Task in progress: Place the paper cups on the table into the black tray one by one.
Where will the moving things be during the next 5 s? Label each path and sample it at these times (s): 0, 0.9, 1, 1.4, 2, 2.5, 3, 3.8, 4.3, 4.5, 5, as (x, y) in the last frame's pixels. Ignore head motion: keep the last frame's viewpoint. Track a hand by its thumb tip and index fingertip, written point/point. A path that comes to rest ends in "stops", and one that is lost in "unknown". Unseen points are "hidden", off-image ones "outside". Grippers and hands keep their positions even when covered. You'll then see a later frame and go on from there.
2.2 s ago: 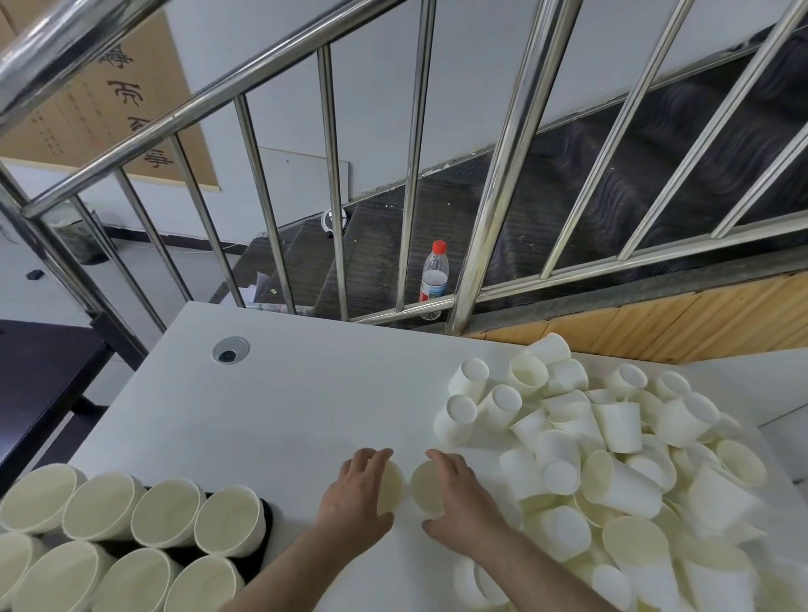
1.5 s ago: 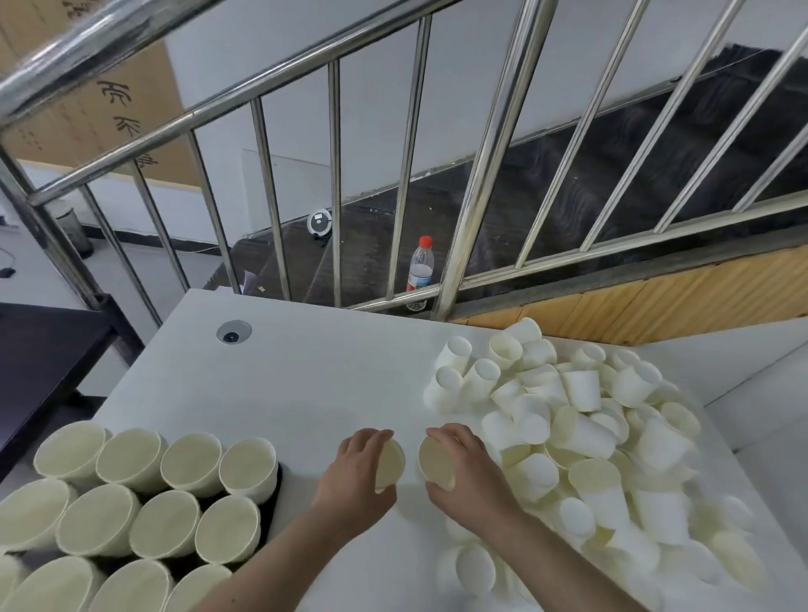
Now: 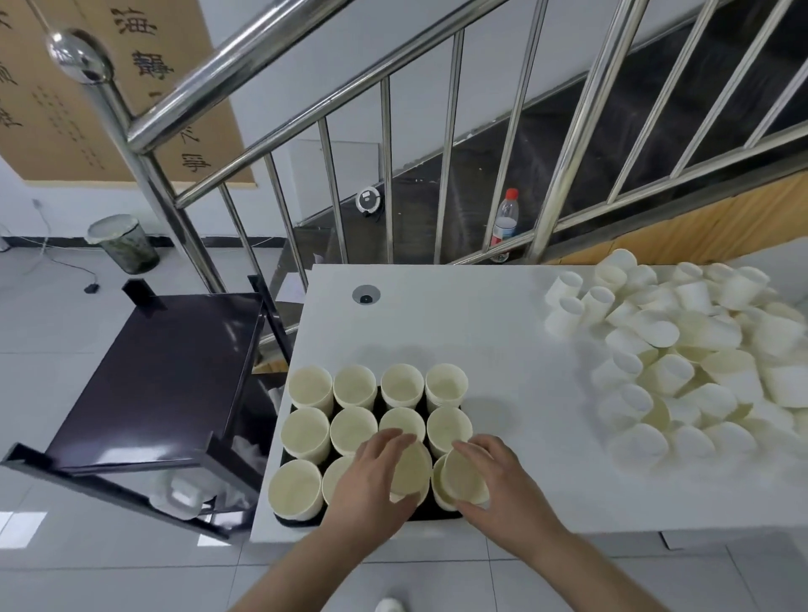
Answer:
white paper cup: (617, 370) (617, 370) (617, 370) (617, 370) (617, 370) (617, 370) (616, 371) (614, 341) (546, 350) (537, 360) (539, 365)
white paper cup: (654, 329) (654, 329) (654, 329) (654, 329) (654, 329) (654, 329) (654, 329) (654, 329) (573, 351) (567, 353) (572, 362)
left hand: (418, 491)/(416, 430) (416, 499)/(417, 446) (417, 499)/(417, 447) (458, 480)/(449, 431) (652, 472)/(633, 426) (655, 406)/(640, 373) (604, 365)/(591, 339) (643, 339)/(615, 304) (565, 350)/(550, 312) (552, 361)/(542, 324) (547, 367)/(544, 331)
right hand: (454, 495)/(449, 434) (449, 494)/(443, 444) (450, 495)/(444, 447) (473, 488)/(469, 430) (687, 468)/(677, 413) (685, 416)/(672, 374) (622, 362)/(611, 337) (637, 323)/(620, 322) (591, 328)/(582, 306) (582, 353)/(566, 325) (595, 335)/(578, 333)

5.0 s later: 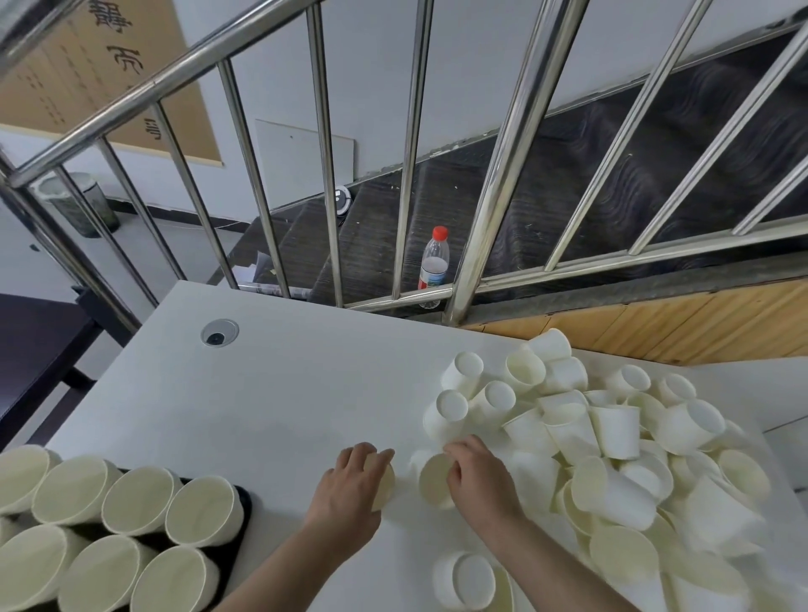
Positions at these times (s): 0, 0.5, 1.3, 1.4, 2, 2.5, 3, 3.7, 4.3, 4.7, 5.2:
white paper cup: (379, 485) (389, 489) (394, 521) (389, 543) outside outside outside outside outside outside outside
white paper cup: (437, 480) (452, 480) (456, 514) (454, 536) outside (151, 604) (28, 553) (54, 556) (55, 554) (40, 547) (40, 547)
left hand: (372, 500)/(390, 443) (387, 504)/(402, 447) (397, 544)/(407, 472) (389, 571)/(400, 492) outside outside outside outside outside (34, 610)/(66, 528) outside
right hand: (459, 461)/(444, 448) (447, 484)/(455, 441) (444, 541)/(439, 468) (442, 568)/(435, 488) outside outside/(79, 574) outside outside/(1, 521) outside/(8, 522) outside/(102, 544) outside

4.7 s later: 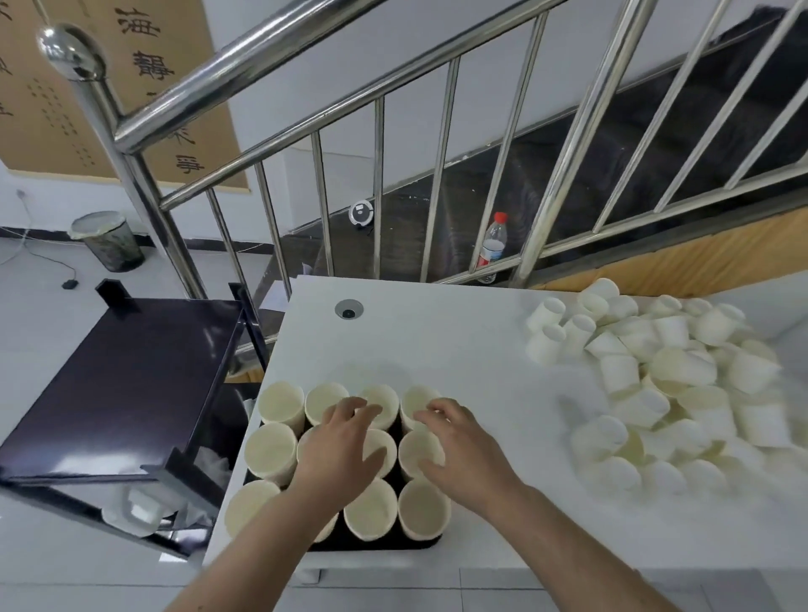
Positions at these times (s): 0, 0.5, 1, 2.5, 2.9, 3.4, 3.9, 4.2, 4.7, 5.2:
white paper cup: (683, 367) (683, 367) (683, 367) (647, 363) (635, 370) (635, 376) (637, 377) (625, 388) (608, 458) (515, 502)
white paper cup: (708, 411) (708, 411) (708, 411) (708, 411) (686, 406) (675, 405) (674, 386) (668, 395) (654, 452) (562, 483)
left hand: (384, 445)/(379, 402) (582, 472)/(569, 426) (651, 431)/(639, 391) (692, 360)/(660, 330) (673, 372)/(640, 337) (675, 379)/(639, 343) (668, 381)/(647, 340) (655, 394)/(635, 350) (644, 475)/(620, 414) (551, 524)/(522, 451)
right hand: (424, 450)/(411, 405) (638, 480)/(626, 430) (697, 445)/(686, 403) (659, 372)/(654, 328) (701, 405)/(693, 361) (702, 405)/(685, 370) (696, 382)/(689, 342) (686, 395)/(681, 352) (683, 470)/(669, 414) (586, 519)/(567, 452)

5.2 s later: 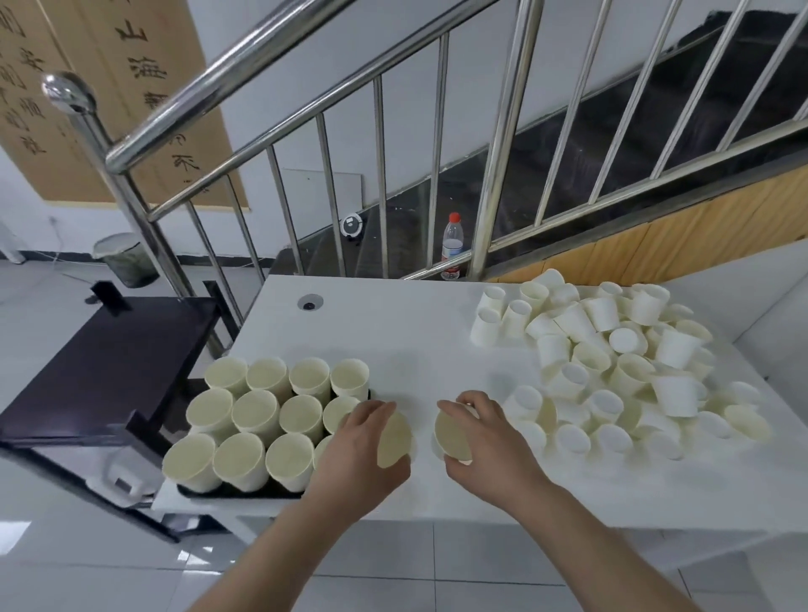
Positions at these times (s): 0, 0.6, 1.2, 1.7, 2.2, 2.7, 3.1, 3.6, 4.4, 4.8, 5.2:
white paper cup: (391, 439) (216, 435) (189, 443) (198, 456) (202, 457) (188, 458) stops
white paper cup: (454, 434) (259, 437) (223, 440) (235, 456) stops
white paper cup: (675, 394) (675, 394) (675, 394) (675, 394) (675, 394) (675, 394) (675, 394) (675, 394) (672, 386) (670, 383) (672, 366)
left hand: (409, 450)/(394, 393) (212, 443)/(213, 390) (184, 446)/(188, 397) (188, 461)/(201, 416) (189, 461)/(202, 418) (259, 433)/(267, 397) (418, 448)/(419, 412) (574, 439)/(571, 408) (601, 366)/(595, 346) stops
right hand: (448, 451)/(438, 396) (252, 454)/(250, 401) (205, 454)/(210, 407) (221, 469)/(225, 424) (231, 470)/(231, 435) (283, 453)/(281, 411) (441, 465)/(441, 418) (600, 460)/(595, 418) (655, 385)/(677, 352) (662, 387)/(668, 371) (668, 377)/(669, 377)

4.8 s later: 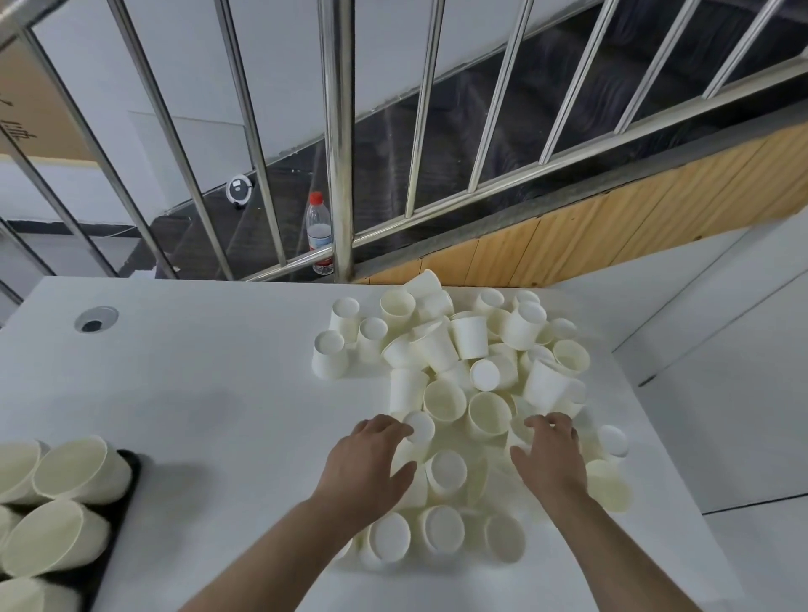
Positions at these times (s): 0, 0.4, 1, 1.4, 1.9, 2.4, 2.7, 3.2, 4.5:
white paper cup: (525, 439) (527, 421) (435, 430) (402, 434) (374, 424) (391, 420) (389, 432) (268, 538) outside
white paper cup: (489, 415) (489, 415) (478, 418) (471, 421) (462, 423) (474, 411) (463, 420) (361, 542) outside
left hand: (416, 452)/(417, 416) (422, 446)/(423, 410) (439, 466)/(426, 390) (404, 453)/(398, 386) (373, 441)/(375, 380) (388, 437)/(391, 377) (383, 457)/(389, 388) (249, 609)/(249, 507) outside
right hand: (516, 444)/(528, 420) (521, 435)/(523, 433) (438, 450)/(439, 447) (444, 449)/(430, 418) (442, 436)/(454, 400) (458, 419)/(466, 380) (444, 431)/(454, 382) (332, 577)/(333, 498) outside

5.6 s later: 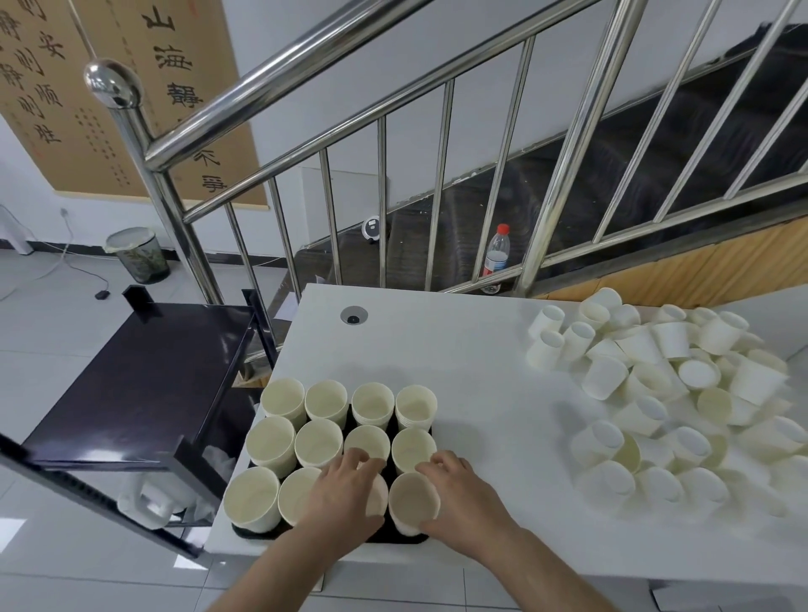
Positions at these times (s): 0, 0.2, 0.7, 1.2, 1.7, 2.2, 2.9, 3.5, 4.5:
white paper cup: (648, 382) (648, 382) (648, 382) (648, 382) (648, 382) (638, 377) (635, 369) (601, 372) (599, 367)
white paper cup: (672, 339) (672, 339) (672, 339) (672, 339) (672, 339) (672, 339) (672, 339) (672, 339) (643, 328)
left hand: (383, 509)/(389, 455) (423, 500)/(423, 443) (607, 520)/(593, 464) (674, 460)/(662, 415) (636, 402)/(622, 370) (605, 392)/(590, 363) (643, 386)/(616, 343) (613, 382)/(588, 336) (611, 376)/(593, 333)
right hand: (423, 515)/(414, 461) (463, 502)/(454, 447) (657, 514)/(642, 458) (726, 472)/(713, 426) (665, 392)/(666, 361) (633, 379)/(634, 355) (637, 372)/(626, 332) (634, 345)/(631, 319) (642, 334)/(634, 307)

